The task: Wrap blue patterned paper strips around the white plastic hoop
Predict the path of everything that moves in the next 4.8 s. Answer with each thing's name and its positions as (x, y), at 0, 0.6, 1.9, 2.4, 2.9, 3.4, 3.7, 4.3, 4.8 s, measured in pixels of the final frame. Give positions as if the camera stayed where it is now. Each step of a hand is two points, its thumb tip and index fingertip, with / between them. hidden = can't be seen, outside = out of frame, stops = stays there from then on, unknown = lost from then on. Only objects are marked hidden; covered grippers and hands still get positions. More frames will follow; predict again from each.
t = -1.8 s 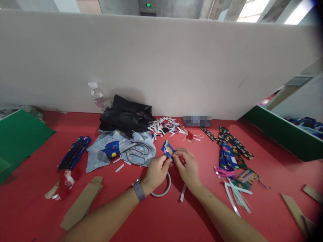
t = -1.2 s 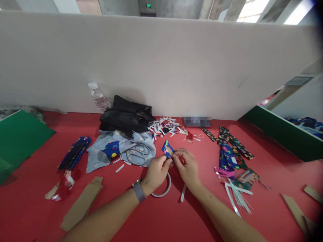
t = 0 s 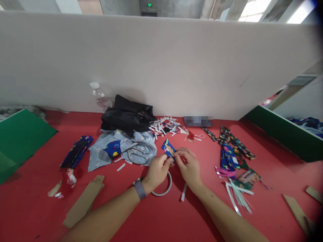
folded blue patterned paper piece: (169, 149) (169, 149) (169, 148) (170, 147) (172, 147) (171, 147) (170, 147) (176, 152) (172, 152)
left hand: (172, 158)/(173, 164) (172, 159)/(174, 163) (172, 158)/(173, 163) (173, 157)/(174, 151) (174, 158)/(175, 150) (174, 158)/(175, 150) (173, 158)/(174, 147) (176, 162)/(177, 150) (176, 162)/(178, 154)
right hand: (176, 154)/(175, 156) (176, 155)/(175, 156) (176, 154)/(175, 156) (176, 155)/(173, 155) (176, 155)/(174, 156) (176, 155)/(174, 157) (177, 156)/(174, 155) (180, 158)/(178, 159) (181, 160)/(178, 160)

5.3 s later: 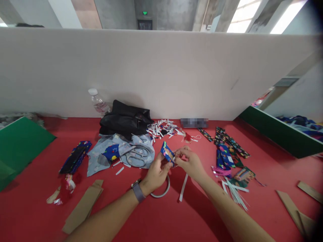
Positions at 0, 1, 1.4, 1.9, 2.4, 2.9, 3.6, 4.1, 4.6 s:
folded blue patterned paper piece: (168, 153) (161, 149) (160, 148) (159, 147) (159, 146) (159, 146) (158, 145) (158, 149) (162, 148)
left hand: (171, 162)/(172, 154) (164, 156)/(166, 151) (164, 156)/(166, 150) (163, 156)/(165, 149) (159, 154)/(164, 154) (160, 154)/(165, 153) (159, 153)/(164, 151) (159, 153)/(163, 151) (162, 152)/(165, 151)
right hand: (177, 158)/(176, 159) (187, 156)/(185, 159) (201, 144)/(196, 142) (206, 132)/(207, 124) (209, 131)/(214, 124) (207, 132)/(208, 125) (212, 125)/(210, 123) (216, 136)/(211, 141) (281, 144)/(284, 158)

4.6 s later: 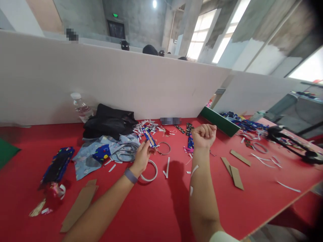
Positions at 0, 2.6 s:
right hand: (214, 125)/(215, 132) (179, 134)/(175, 132)

